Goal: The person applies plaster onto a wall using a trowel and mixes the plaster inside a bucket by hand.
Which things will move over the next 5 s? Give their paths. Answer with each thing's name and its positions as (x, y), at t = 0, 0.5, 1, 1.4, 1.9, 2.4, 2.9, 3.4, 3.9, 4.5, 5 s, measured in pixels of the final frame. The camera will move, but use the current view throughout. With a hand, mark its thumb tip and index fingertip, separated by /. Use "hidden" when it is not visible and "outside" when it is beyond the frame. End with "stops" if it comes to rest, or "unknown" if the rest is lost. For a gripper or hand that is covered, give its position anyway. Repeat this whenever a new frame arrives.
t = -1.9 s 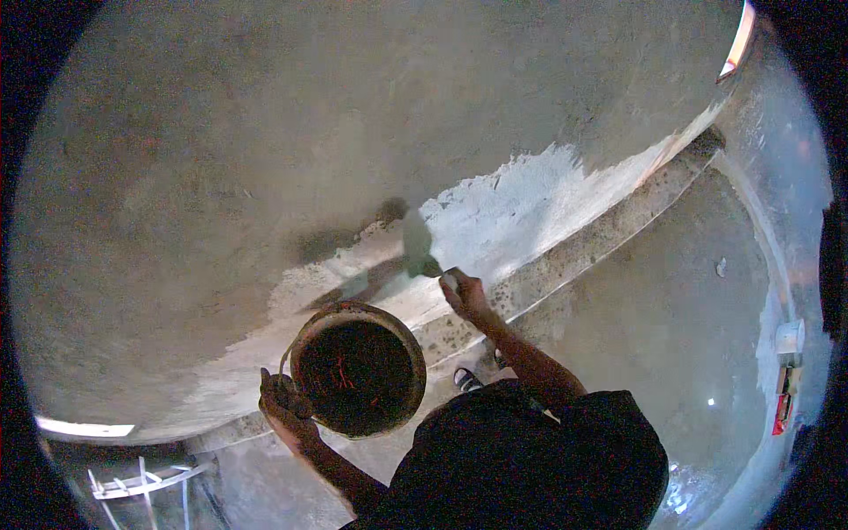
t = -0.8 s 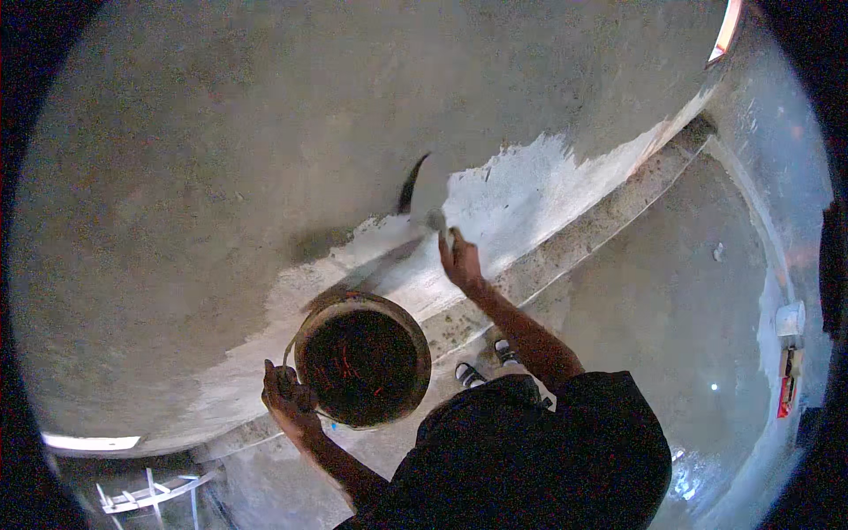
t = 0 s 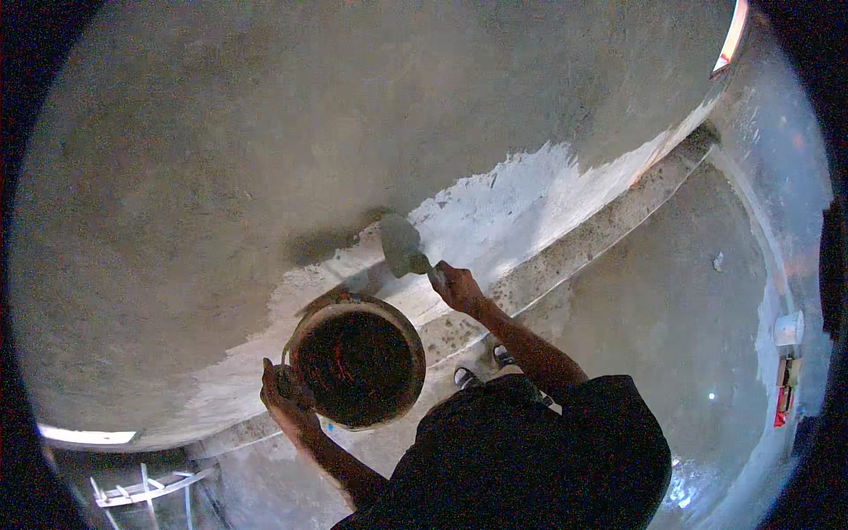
round plaster bucket with handle: (355, 363) (361, 365) (358, 367) (364, 367) (370, 360) (369, 361) (368, 360) (370, 360) (389, 348) (418, 346) (419, 355)
pointed metal trowel: (405, 252) (467, 195) (447, 217) (399, 250) (480, 187) (442, 232) (513, 199) (471, 208) (477, 197) (457, 223) (415, 241)
left hand: (263, 364)/(285, 382) (266, 368)/(290, 385) (269, 372)/(291, 388) (272, 367)/(296, 384) (284, 363)/(300, 364) (283, 363)/(296, 367) (279, 365)/(297, 376) (283, 359)/(302, 366) (286, 347)/(312, 364) (314, 353)/(340, 368) (327, 364)/(352, 377)
right hand: (431, 274)/(438, 268) (468, 235)/(473, 239) (458, 253)/(461, 255) (428, 279)/(432, 268) (484, 227)/(489, 228) (456, 267)/(464, 260) (510, 232)/(502, 242) (474, 243)/(472, 254) (476, 234)/(489, 222) (471, 264)/(479, 245) (442, 272)/(449, 262)

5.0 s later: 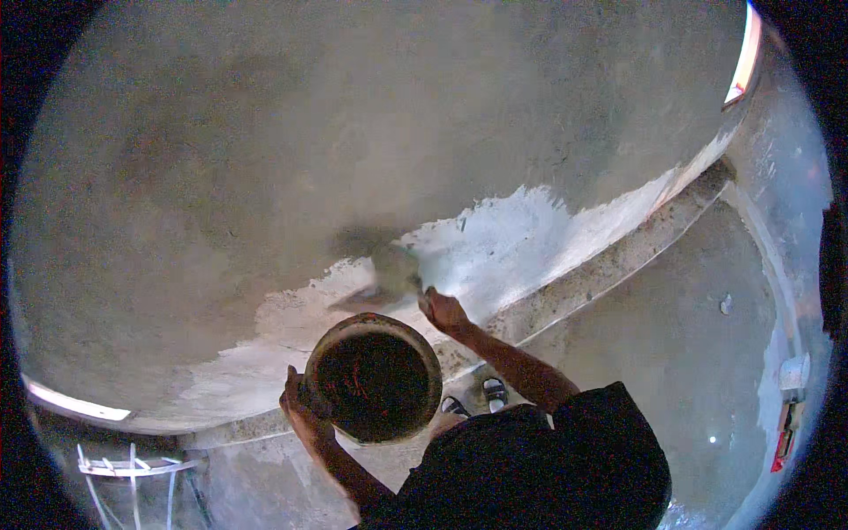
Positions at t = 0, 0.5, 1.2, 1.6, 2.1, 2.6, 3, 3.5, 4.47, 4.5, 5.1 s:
round plaster bucket with handle: (372, 379) (371, 379) (351, 380) (318, 398) (294, 421) (296, 425) (299, 428) (314, 412) (366, 372) (368, 371) (383, 366)
pointed metal trowel: (399, 273) (472, 215) (398, 322) (363, 346) (324, 357) (334, 389) (346, 384) (355, 393) (520, 253) (517, 253) (495, 241)
left hand: (290, 374)/(312, 389) (299, 384)/(302, 381) (284, 365)/(302, 372) (266, 368)/(285, 374) (252, 378)/(265, 380) (244, 374)/(257, 388) (259, 380)/(271, 391) (256, 363)/(273, 382) (289, 353)/(303, 365) (285, 351)/(303, 366) (288, 353)/(306, 374)
right hand: (421, 304)/(429, 295) (473, 254)/(480, 245) (458, 324)/(457, 305) (377, 343)/(373, 334) (330, 364)/(334, 362) (340, 387)/(343, 379) (346, 383)/(356, 373) (392, 395)/(409, 392) (521, 301)/(513, 295) (517, 301)/(510, 294) (499, 276)/(490, 282)

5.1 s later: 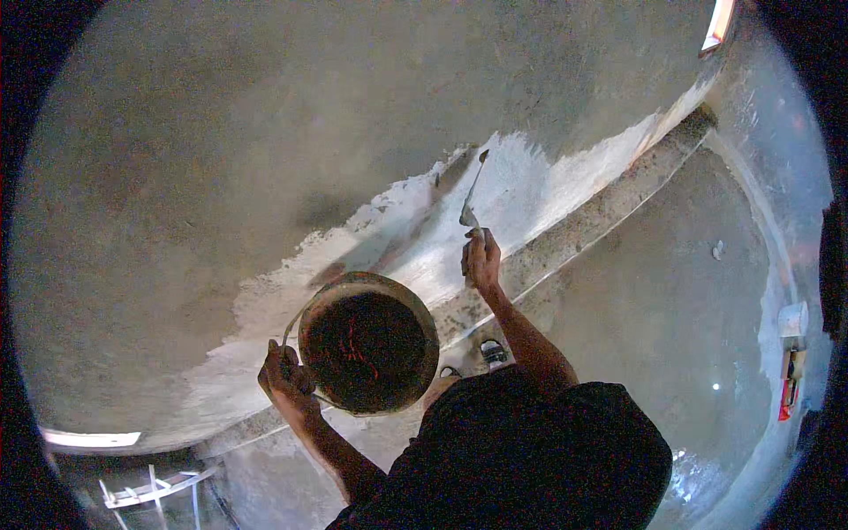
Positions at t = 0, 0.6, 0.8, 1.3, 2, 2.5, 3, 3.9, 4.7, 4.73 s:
round plaster bucket with handle: (367, 343) (353, 354) (352, 357) (363, 342) (367, 346) (367, 347) (370, 347) (378, 342) stops
pointed metal trowel: (470, 197) (469, 181) (443, 210) (437, 203) (447, 183) (473, 177) (457, 197) (461, 174) (458, 195) (451, 205)
left hand: (267, 344)/(289, 363) (271, 356)/(289, 373) (291, 357)/(287, 362) (271, 346)/(290, 369) (279, 349)/(299, 360) (278, 358)/(298, 362) (283, 348)/(305, 363) (291, 344)/(310, 357) (316, 340)/(311, 340) (310, 339)/(310, 337)
right hand: (479, 233)/(471, 240) (469, 215)/(467, 222) (452, 240)/(455, 244) (437, 240)/(449, 237) (459, 217)/(456, 217) (469, 212)/(464, 221) (462, 233)/(467, 234) (455, 206)/(458, 205) (458, 229)/(468, 219) (457, 237)/(466, 226)

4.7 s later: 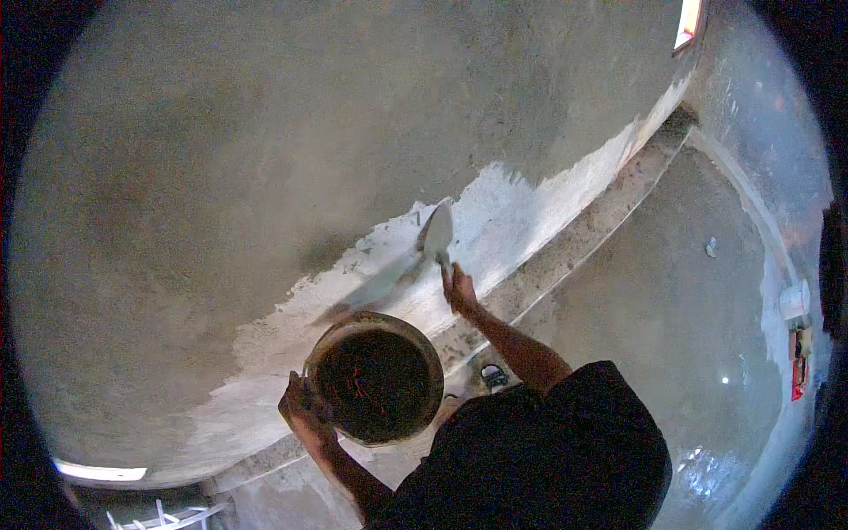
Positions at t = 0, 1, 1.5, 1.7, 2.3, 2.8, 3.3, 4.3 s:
round plaster bucket with handle: (374, 379) (373, 380) (365, 385) (366, 382) (358, 384) (352, 397) (327, 411) (280, 447)
pointed metal trowel: (439, 238) (464, 218) (401, 272) (457, 226) (439, 223) (410, 280) (421, 284) (315, 370)
left hand: (308, 379)/(307, 377) (303, 385)/(303, 390) (305, 400)/(301, 399) (308, 393)/(295, 386) (292, 396)/(303, 391) (287, 396)/(302, 409) (289, 398)/(299, 394) (229, 406)/(242, 413)
right hand: (447, 269)/(455, 257) (466, 254)/(469, 252) (416, 302)/(424, 292) (457, 258)/(458, 261) (445, 255)/(443, 259) (421, 312)/(428, 313) (463, 324)/(465, 297) (316, 372)/(321, 367)

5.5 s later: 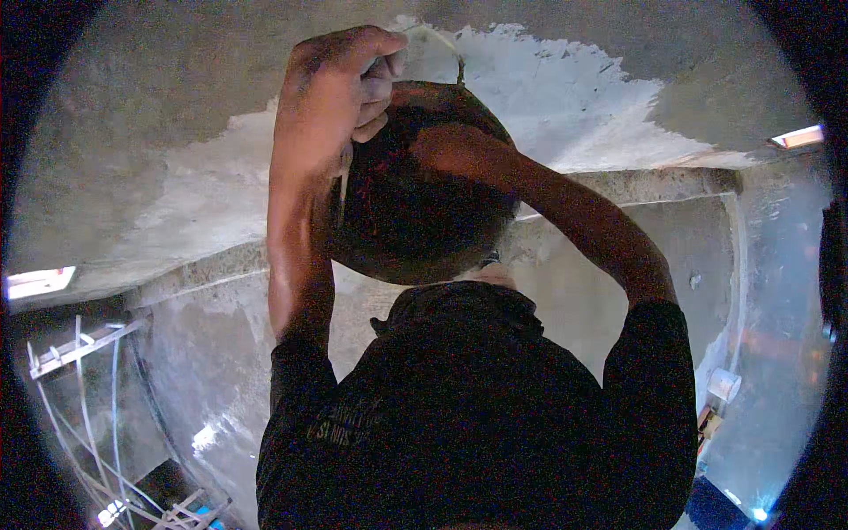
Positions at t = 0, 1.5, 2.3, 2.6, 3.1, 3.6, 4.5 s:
round plaster bucket with handle: (421, 183) (471, 145) (468, 150) (485, 154) (502, 163) (507, 152) (491, 151)
pointed metal trowel: (404, 172) (479, 175) (615, 103) (604, 105) (597, 78) (587, 81) (535, 81)
left hand: (391, 39)/(392, 67) (429, 64)/(429, 89) (393, 109)/(388, 95) (399, 95)/(405, 126) (413, 93)/(419, 122) (417, 83)/(423, 116) (418, 109)/(412, 92)
right hand: (423, 165)/(423, 156) (544, 196)/(543, 194) (615, 149)/(601, 145) (600, 142)/(596, 141) (584, 108)/(578, 116) (573, 112)/(569, 118) (538, 121)/(542, 119)

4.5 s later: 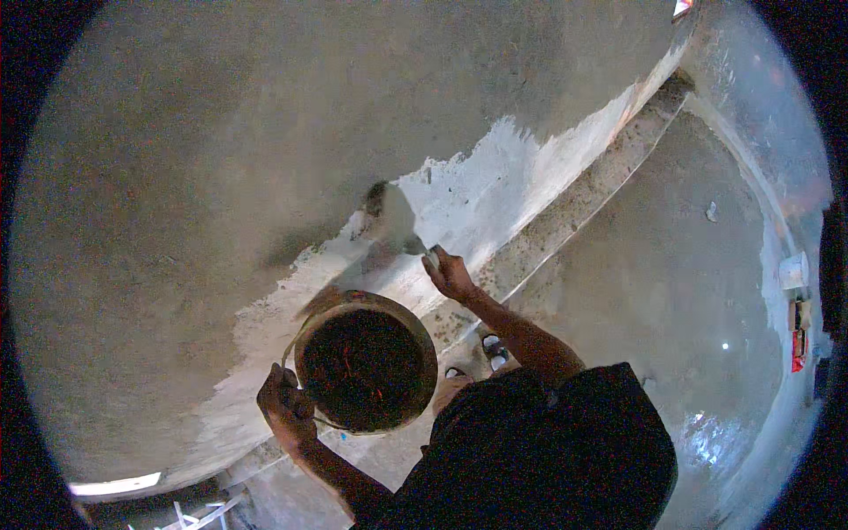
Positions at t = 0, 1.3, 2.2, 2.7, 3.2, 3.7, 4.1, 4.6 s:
pointed metal trowel: (400, 223) (404, 215) (465, 178) (459, 184) (448, 188) (402, 223) (416, 189) (435, 174)
left hand: (289, 378)/(282, 363) (275, 373)/(295, 385) (289, 355)/(308, 370) (281, 356)/(299, 370) (278, 357)/(295, 358) (286, 352)/(302, 368) (284, 355)/(301, 370) (294, 359)/(310, 372)
right hand: (423, 261)/(430, 251) (430, 250)/(435, 240) (469, 216)/(473, 224) (456, 231)/(460, 229) (458, 231)/(457, 236) (427, 261)/(436, 249) (429, 233)/(438, 221) (443, 215)/(451, 210)

